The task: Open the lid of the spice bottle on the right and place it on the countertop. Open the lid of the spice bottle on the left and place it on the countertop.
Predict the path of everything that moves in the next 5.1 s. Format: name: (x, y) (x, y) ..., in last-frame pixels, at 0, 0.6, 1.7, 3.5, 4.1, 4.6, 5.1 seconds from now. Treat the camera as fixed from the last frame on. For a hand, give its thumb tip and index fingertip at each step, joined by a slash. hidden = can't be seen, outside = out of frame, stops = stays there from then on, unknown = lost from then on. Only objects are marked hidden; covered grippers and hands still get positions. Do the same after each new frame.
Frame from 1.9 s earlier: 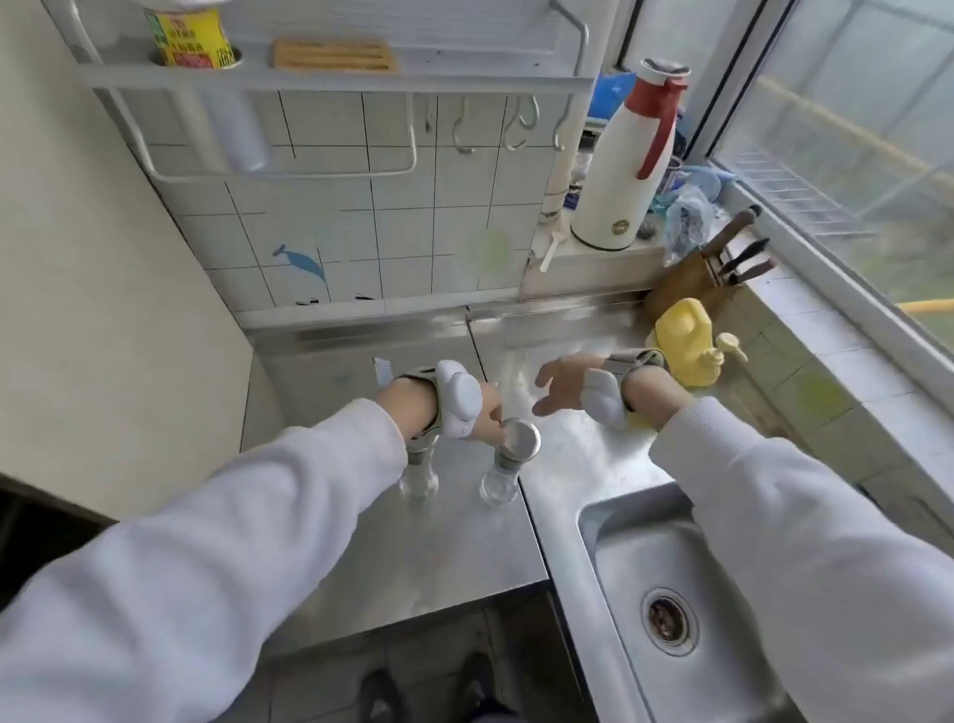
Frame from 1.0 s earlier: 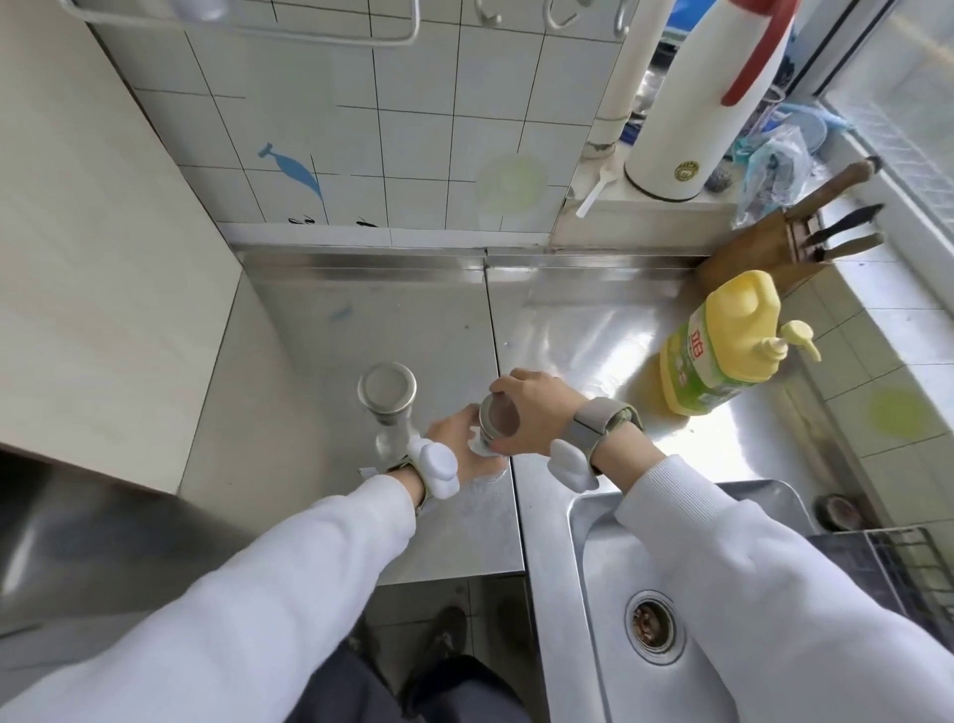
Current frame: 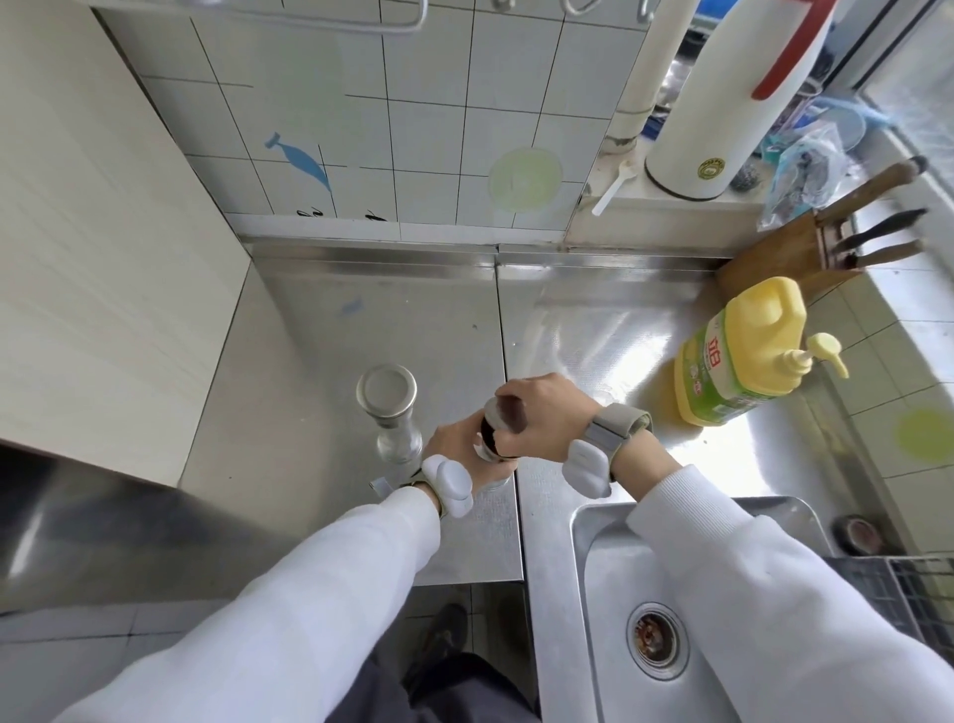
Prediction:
glass spice grinder with steel top: (489, 441) (499, 438) (503, 439) (465, 447) stops
round steel lid: (507, 414) (555, 400) (557, 452) stops
round steel lid: (386, 391) (386, 391) (386, 391) (373, 386) (373, 390) (387, 372) (433, 341)
left hand: (513, 462)/(501, 448) (516, 459)/(510, 425) (513, 465)/(502, 435) (387, 423)/(377, 398) (398, 430)/(389, 410) (393, 434)/(392, 413) (409, 510)/(403, 500)
right hand: (498, 432)/(503, 413) (549, 410)/(539, 415) (562, 476)/(564, 477) (348, 405)/(386, 363) (356, 413)/(383, 368) (384, 371)/(394, 373) (438, 331)/(448, 345)

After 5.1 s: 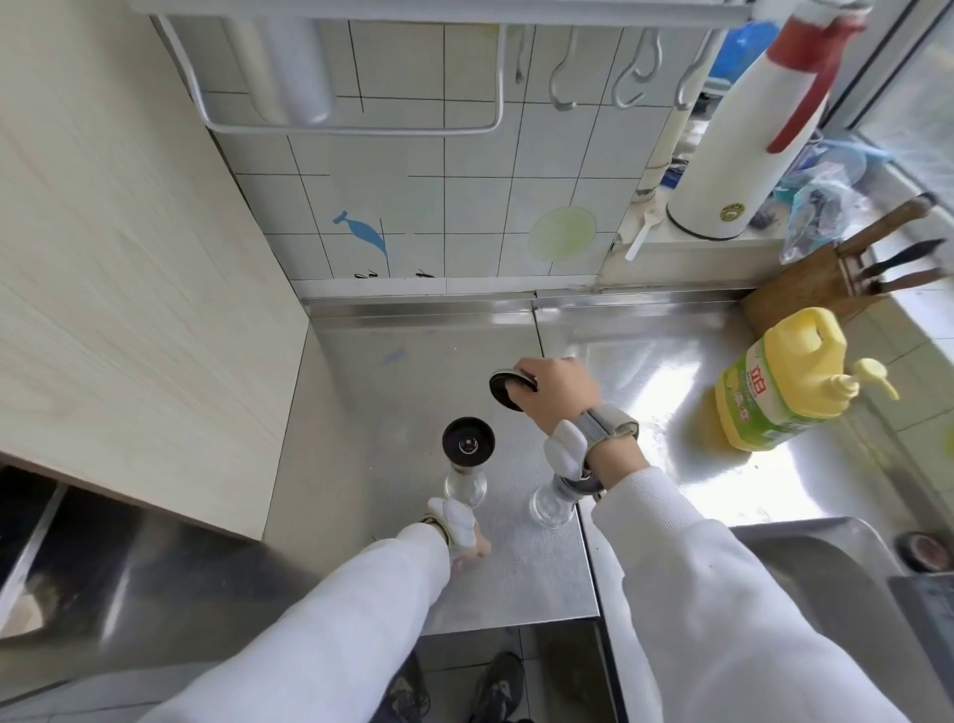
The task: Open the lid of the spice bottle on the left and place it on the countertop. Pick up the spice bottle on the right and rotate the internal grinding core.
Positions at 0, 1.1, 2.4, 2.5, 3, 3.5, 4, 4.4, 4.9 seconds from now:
glass spice grinder with steel top: (559, 496) (589, 467) (637, 349) (625, 327) (437, 199) (352, 99) (295, 118) (255, 144) (293, 166)
round steel lid: (511, 389) (612, 448) stops
small black grinding core knob: hidden (569, 476) (603, 295) (586, 272) (451, 152) (425, 83) (382, 79) (375, 116) (394, 136)
left hand: (487, 550)/(479, 541) (583, 509)/(565, 475) (624, 366)/(571, 350) (620, 351)/(562, 336) (489, 248)/(451, 232) (460, 194)/(408, 164) (426, 207)/(375, 165) (403, 233)/(361, 185) (418, 246)/(380, 197)
right hand: (515, 380)/(522, 391) (612, 448)/(618, 450) (603, 320)/(597, 318) (599, 290)/(579, 282) (503, 116)/(465, 140) (353, 130)/(403, 44) (348, 64)/(399, 87) (351, 114)/(382, 119) (375, 142)/(404, 137)

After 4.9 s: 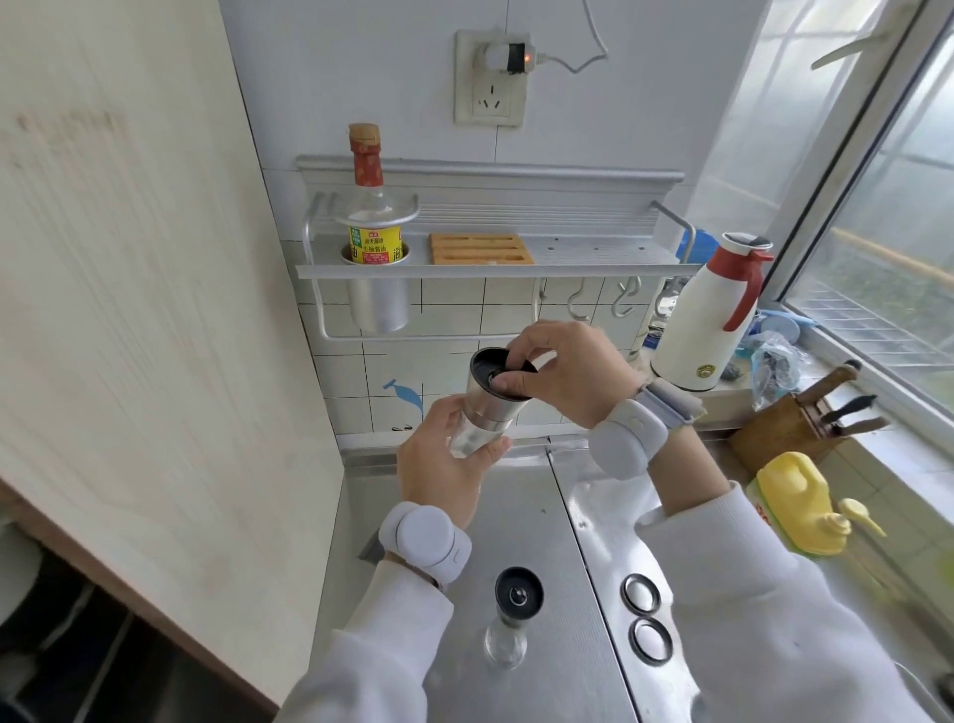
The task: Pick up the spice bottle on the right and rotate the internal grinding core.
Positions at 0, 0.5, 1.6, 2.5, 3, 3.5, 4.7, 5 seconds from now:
glass spice grinder with steel top: (483, 422) (516, 421) (514, 421) (512, 412) (512, 414) (522, 416) (528, 422) (526, 423)
small black grinding core knob: (502, 374) (539, 372) (542, 378) (540, 370) (544, 370) hidden (565, 379) (562, 378)
left hand: (508, 438)/(479, 404) (542, 436)/(511, 400) (541, 438)/(509, 404) (540, 433)/(502, 400) (545, 433)/(507, 398) (550, 434)/(519, 399) (558, 442)/(524, 407) (555, 443)/(522, 407)
right hand: (492, 379)/(507, 373) (523, 369)/(540, 369) (528, 375)/(537, 372) (529, 371)/(538, 366) (528, 365)/(544, 362) (535, 358)/(564, 369) (551, 372)/(562, 370) (544, 367)/(569, 374)

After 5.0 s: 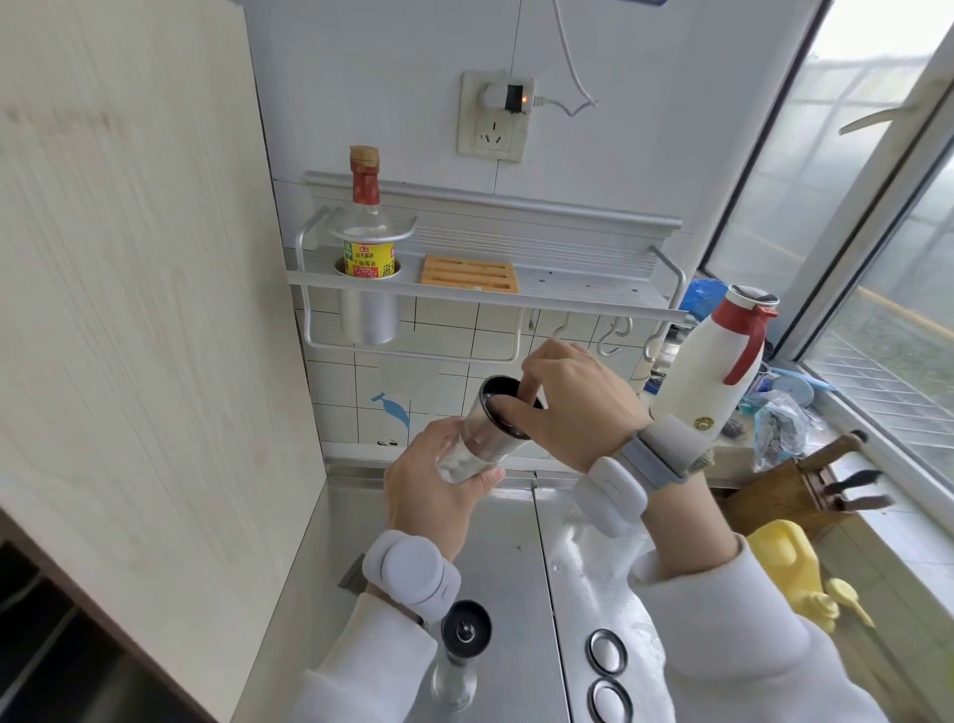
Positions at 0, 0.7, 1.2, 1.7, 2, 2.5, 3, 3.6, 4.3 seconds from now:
glass spice grinder with steel top: (475, 447) (470, 447) (468, 448) (468, 447) (468, 451) (461, 453) (457, 453) (452, 451) (451, 449)
small black grinding core knob: (510, 405) (507, 415) (505, 418) (511, 414) (506, 420) (499, 421) (496, 421) (488, 419) (489, 415)
left hand: (502, 472)/(474, 431) (496, 476)/(466, 428) (493, 478)/(464, 431) (495, 471)/(467, 422) (492, 476)/(466, 429) (486, 479)/(459, 429) (482, 478)/(453, 428) stops
right hand: (490, 392)/(520, 402) (501, 413)/(509, 404) (499, 424)/(499, 405) (491, 403)/(520, 410) (497, 419)/(498, 406) (490, 418)/(498, 407) (481, 412)/(503, 414) (464, 446)/(463, 416) (477, 446)/(468, 407)

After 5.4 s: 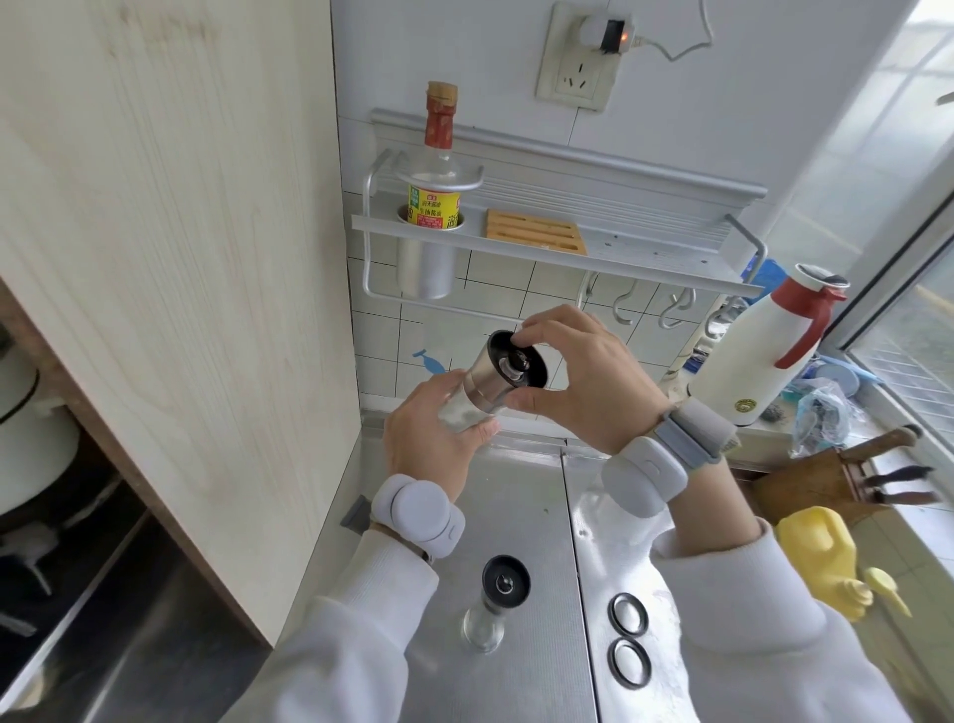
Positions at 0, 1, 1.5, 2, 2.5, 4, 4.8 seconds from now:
glass spice grinder with steel top: (475, 398) (427, 404) (449, 414) (490, 419) (503, 414) (514, 424) (518, 424)
small black grinding core knob: (516, 361) (457, 369) (504, 383) (549, 366) (553, 372) (563, 385) (568, 386)
left hand: (497, 423)/(470, 380) (450, 426)/(423, 383) (467, 438)/(444, 392) (512, 443)/(488, 400) (528, 439)/(503, 398) (539, 451)/(510, 401) (543, 452)/(513, 404)
right hand: (503, 393)/(509, 335) (451, 371)/(460, 348) (496, 386)/(495, 378) (553, 370)/(540, 357) (561, 377)/(552, 363) (562, 393)/(553, 374) (575, 393)/(558, 372)

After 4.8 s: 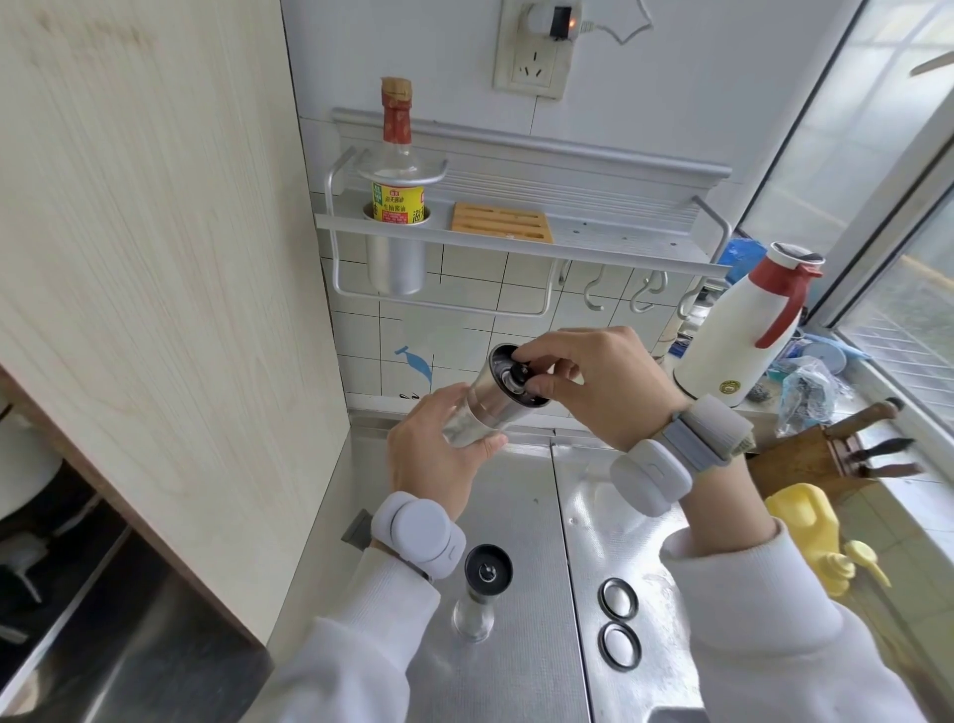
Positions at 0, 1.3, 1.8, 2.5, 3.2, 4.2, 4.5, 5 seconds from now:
small black grinding core knob: (523, 371) (532, 370) (531, 371) (532, 369) (533, 369) (534, 369) (539, 358) (530, 361)
left hand: (506, 438)/(476, 392) (514, 436)/(491, 398) (515, 438)/(494, 397) (516, 437)/(494, 400) (512, 431)/(490, 392) (512, 427)/(486, 385) (514, 427)/(489, 387) (515, 430)/(492, 392)
right hand: (530, 377)/(514, 358) (532, 373)/(521, 356) (523, 370)/(516, 356) (525, 372)/(522, 359) (534, 378)/(529, 357) (535, 371)/(533, 372) (542, 360)/(538, 358) (539, 354)/(520, 350)

